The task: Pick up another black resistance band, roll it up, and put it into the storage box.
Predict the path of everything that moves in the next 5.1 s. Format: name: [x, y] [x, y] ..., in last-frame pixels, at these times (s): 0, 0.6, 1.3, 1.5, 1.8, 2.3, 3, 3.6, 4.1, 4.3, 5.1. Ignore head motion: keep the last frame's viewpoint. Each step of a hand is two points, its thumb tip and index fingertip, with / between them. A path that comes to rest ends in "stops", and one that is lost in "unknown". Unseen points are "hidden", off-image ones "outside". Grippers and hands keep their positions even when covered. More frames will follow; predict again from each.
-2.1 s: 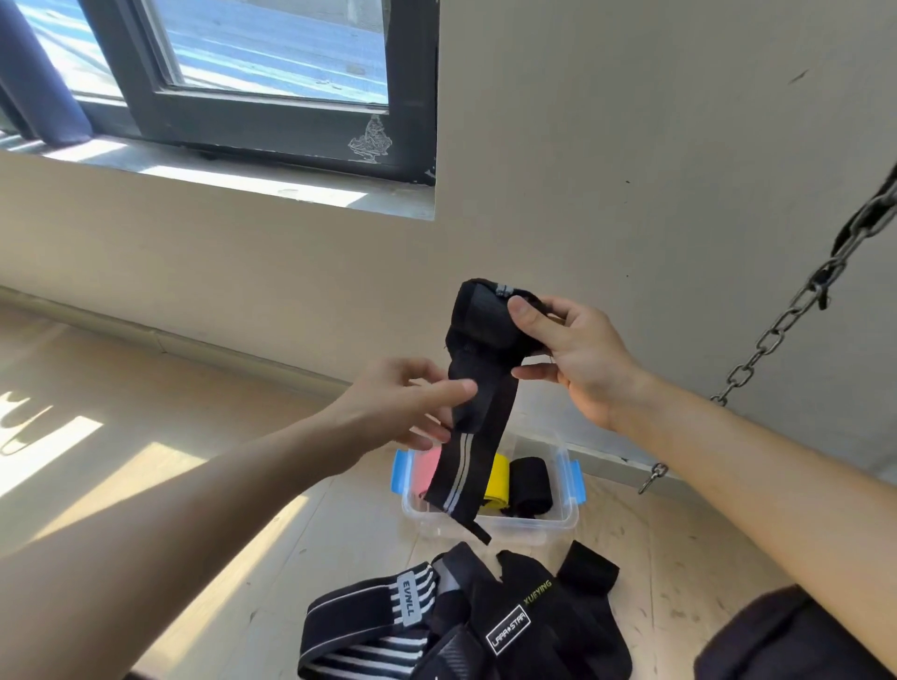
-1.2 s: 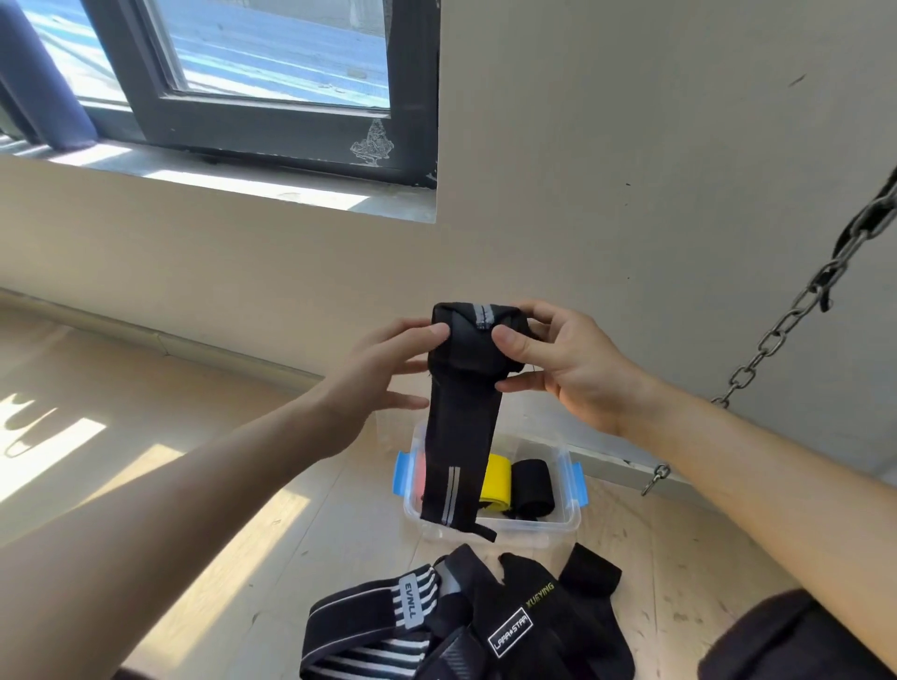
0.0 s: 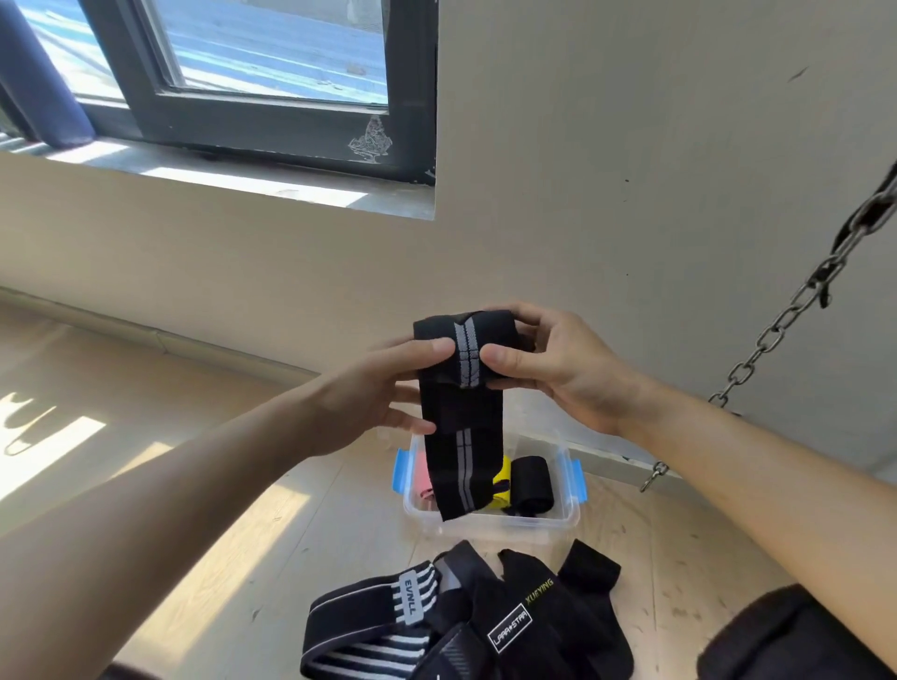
black wrap with grey center stripes: [464, 393] [459, 396] [453, 387] [452, 391] [455, 394] [461, 383] [463, 378] [462, 364] [482, 396] [474, 417] [451, 491]
left hand: [450, 351]/[475, 349] [454, 367]/[457, 327] [453, 342]/[468, 359] [455, 359]/[459, 343] [457, 389]/[453, 326] [451, 339]/[468, 362] [454, 378]/[448, 327] [451, 352]/[449, 352] [454, 431]/[469, 350] [450, 447]/[465, 373] [443, 516]/[414, 470]
right hand: [487, 357]/[471, 324] [476, 339]/[453, 342] [476, 385]/[468, 320] [474, 395]/[466, 321] [477, 340]/[451, 347] [484, 356]/[475, 316] [483, 333]/[457, 346] [486, 401]/[471, 328] [498, 413]/[472, 379] [490, 443]/[471, 395] [457, 507]/[445, 472]

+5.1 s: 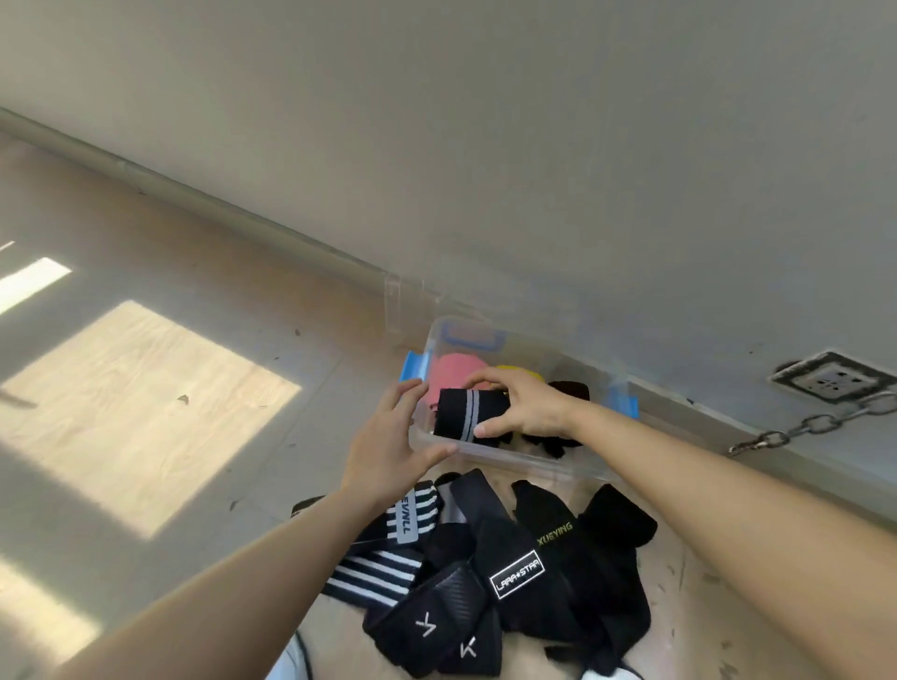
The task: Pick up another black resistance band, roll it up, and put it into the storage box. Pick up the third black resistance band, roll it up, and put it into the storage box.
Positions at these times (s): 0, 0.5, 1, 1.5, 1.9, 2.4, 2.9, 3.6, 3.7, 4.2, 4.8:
black LARA STAR wrap: [514, 571] [514, 571] [514, 571] [514, 571] [504, 567] [561, 546] [603, 514] [713, 437] [688, 427] [479, 459] [384, 494]
black wrap with yellow lettering: [591, 550] [591, 550] [591, 550] [591, 550] [591, 550] [632, 598] [686, 646] [655, 639] stops
left hand: [456, 445]/[425, 383] [455, 447]/[430, 392] [454, 447]/[440, 405] [483, 530]/[486, 499] [487, 531]/[485, 506] [528, 546]/[523, 478] [530, 434]/[509, 405] [643, 404]/[607, 395] [643, 365]/[625, 373] [514, 350]/[525, 338] [367, 444]/[393, 446]
right hand: [475, 435]/[464, 390] [486, 419]/[472, 403] [479, 429]/[466, 405] [517, 527]/[519, 520] [526, 590]/[528, 576] [583, 530]/[573, 531] [677, 587]/[653, 545] [756, 319]/[737, 282] [715, 348]/[698, 299] [581, 497]/[537, 466] [560, 517]/[549, 498]

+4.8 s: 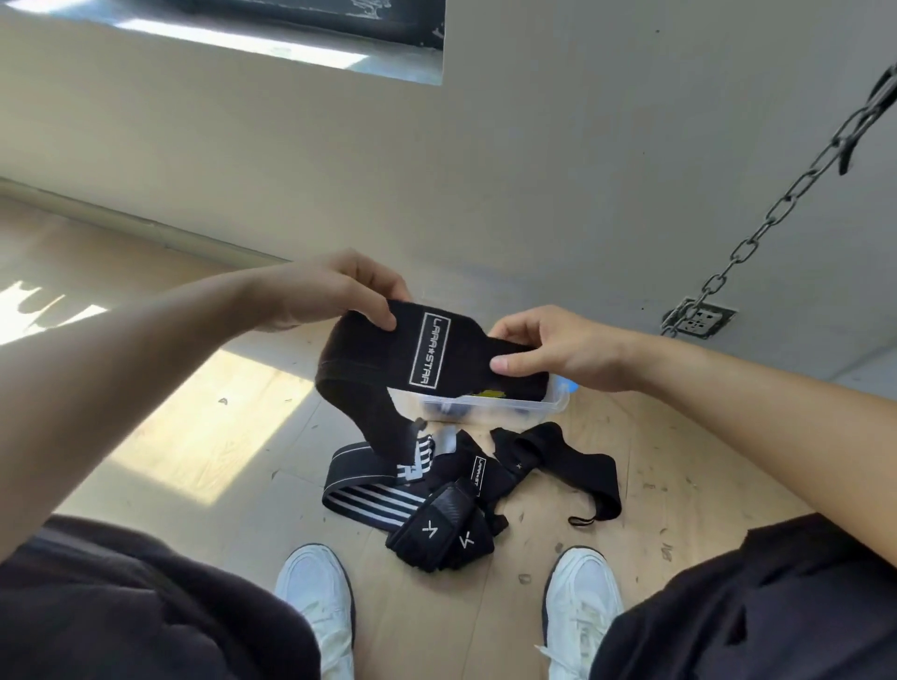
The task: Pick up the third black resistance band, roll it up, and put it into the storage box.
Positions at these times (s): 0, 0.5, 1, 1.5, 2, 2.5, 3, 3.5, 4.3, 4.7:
black LARA STAR wrap: [399, 353] [421, 382] [366, 405] [373, 421] [383, 407] [381, 403] [389, 434] [406, 433] [398, 440] [403, 444]
black LARA STAR wrap: [478, 474] [478, 474] [478, 474] [476, 472] [478, 458] [521, 416] [546, 348] [559, 355] [574, 382] [577, 377]
black and white striped band: [374, 487] [374, 487] [374, 487] [374, 487] [374, 487] [374, 487] [459, 466] [478, 455] stops
black lifting strap with K logo: [430, 526] [430, 526] [430, 526] [430, 526] [417, 510] [450, 475] [486, 457] [471, 474] [442, 478] [441, 480]
coiled black lifting strap with K logo: [471, 541] [471, 541] [471, 541] [471, 541] [471, 541] [483, 530] [516, 541] stops
left hand: [389, 326]/[401, 332] [441, 350]/[424, 362] [408, 372]/[402, 377] [406, 391]/[400, 396] [417, 377]/[409, 382] [432, 350]/[430, 354] [511, 394]/[494, 350] [494, 362]/[474, 369] [505, 391]/[520, 364] [504, 394]/[495, 390]
right hand: [493, 369]/[489, 367] [488, 361]/[483, 351] [500, 467]/[496, 452] [487, 484]/[490, 452] [495, 451]/[494, 442] [533, 388]/[516, 382] [567, 310]/[548, 305] [589, 324]/[573, 318] [592, 339]/[572, 335] [595, 334]/[582, 329]

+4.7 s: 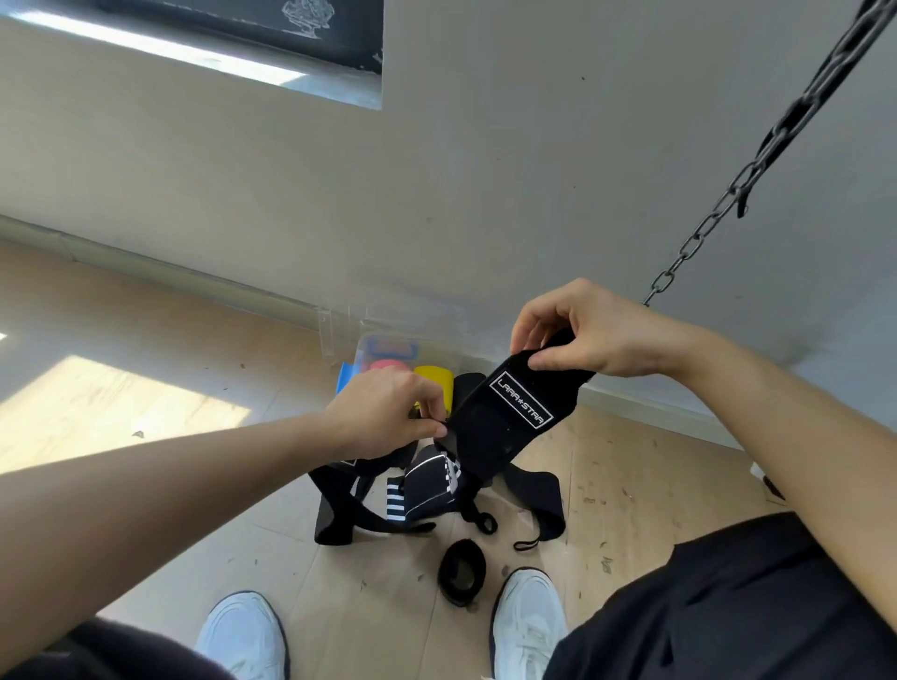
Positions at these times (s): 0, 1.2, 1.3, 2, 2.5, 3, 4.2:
black LARA STAR wrap: [339, 480] [296, 467] [296, 464] [314, 416] [383, 397] [370, 374] [364, 386]
black LARA STAR wrap: [514, 407] [484, 368] [472, 367] [441, 419] [486, 379] [475, 378] [422, 403]
black and white striped band: [423, 487] [410, 497] [413, 499] [403, 521] [415, 524] stops
black lifting strap with K logo: [378, 519] [340, 540] [345, 558] [340, 545] [356, 517] stops
left hand: [445, 421]/[437, 417] [408, 422]/[392, 418] [419, 409]/[403, 405] [422, 304]/[415, 317] [396, 385]/[403, 377] [393, 353]/[392, 346] [411, 331]/[418, 337]
right hand: [532, 361]/[519, 357] [515, 325]/[501, 320] [506, 323]/[488, 325] [433, 379]/[434, 378] [490, 324]/[494, 328] [521, 301]/[507, 297] [469, 345]/[445, 326]

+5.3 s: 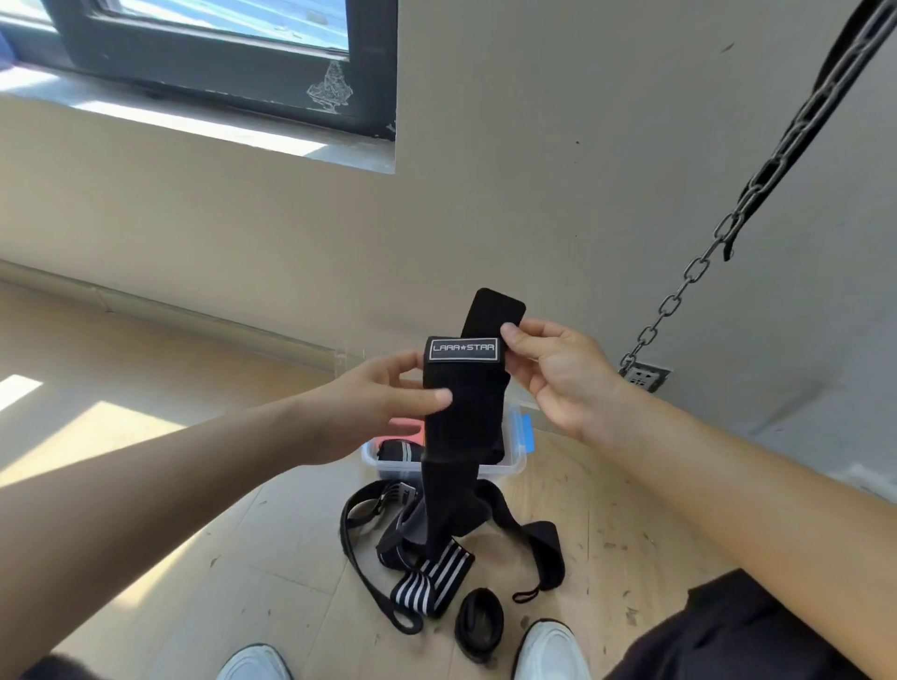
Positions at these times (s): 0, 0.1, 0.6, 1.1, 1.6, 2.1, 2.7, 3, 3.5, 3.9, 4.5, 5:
black LARA STAR wrap: [461, 407] [464, 400] [427, 461] [429, 449] [427, 454] [422, 461] [430, 433] [445, 431] [458, 376] [481, 377] [431, 366] [460, 390]
black LARA STAR wrap: [489, 325] [497, 317] [489, 372] [470, 359] [458, 374] [444, 407] [444, 377] [448, 356] [391, 444] [428, 498] [413, 492] hidden
left hand: [447, 398]/[457, 377] [449, 420]/[461, 383] [430, 413]/[458, 410] [432, 406]/[457, 401] [423, 391]/[448, 398] [427, 401]/[450, 394] [438, 384]/[445, 365] [456, 384]/[455, 353] [399, 326]/[409, 315] [439, 384]/[437, 388] [399, 301]/[400, 299] [433, 348]/[435, 351]
right hand: [500, 334]/[504, 327] [506, 328]/[511, 322] [521, 309]/[528, 309] [488, 343]/[495, 344] [478, 377]/[474, 377] [468, 422]/[457, 412] [467, 382]/[482, 366] [458, 373]/[475, 351] [478, 347]/[465, 341] [501, 324]/[489, 319] [473, 407]/[456, 393] [480, 344]/[467, 330]

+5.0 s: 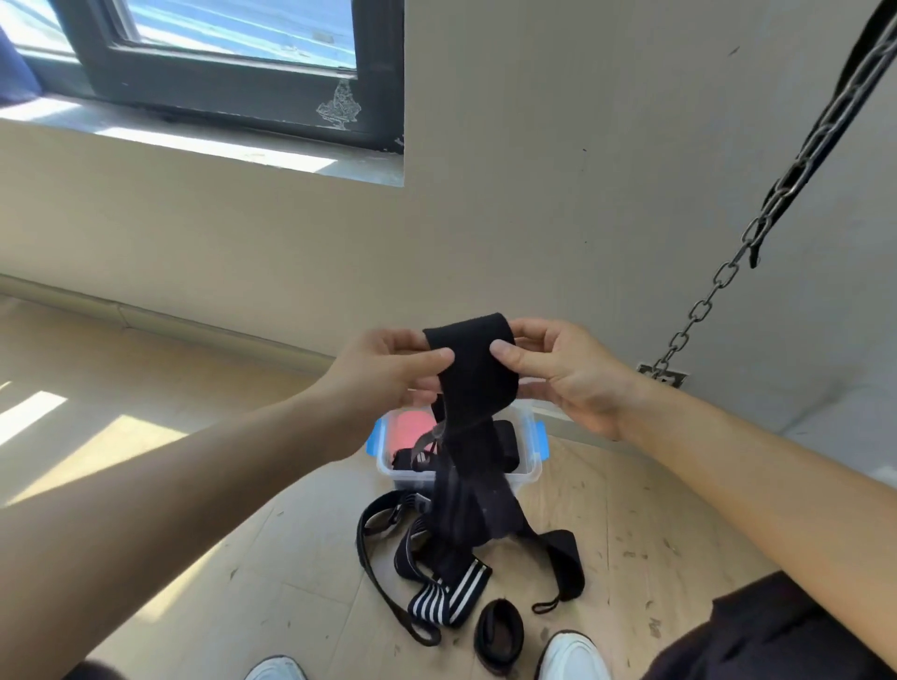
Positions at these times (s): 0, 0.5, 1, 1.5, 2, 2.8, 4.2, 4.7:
black LARA STAR wrap: [474, 400] [452, 395] [459, 374] [426, 350] [436, 370] [427, 398] [436, 384] [427, 381]
left hand: [447, 358]/[448, 361] [436, 328]/[436, 329] [433, 312]/[437, 284] [400, 260]/[405, 261] [414, 266]/[434, 298] [413, 335]/[421, 313] [432, 340]/[429, 326] [422, 334]/[423, 314]
right hand: [493, 353]/[479, 339] [500, 336]/[496, 325] [480, 284]/[473, 290] [442, 274]/[435, 255] [457, 299]/[445, 282] [442, 316]/[433, 322] [450, 326]/[441, 311] [447, 306]/[432, 312]

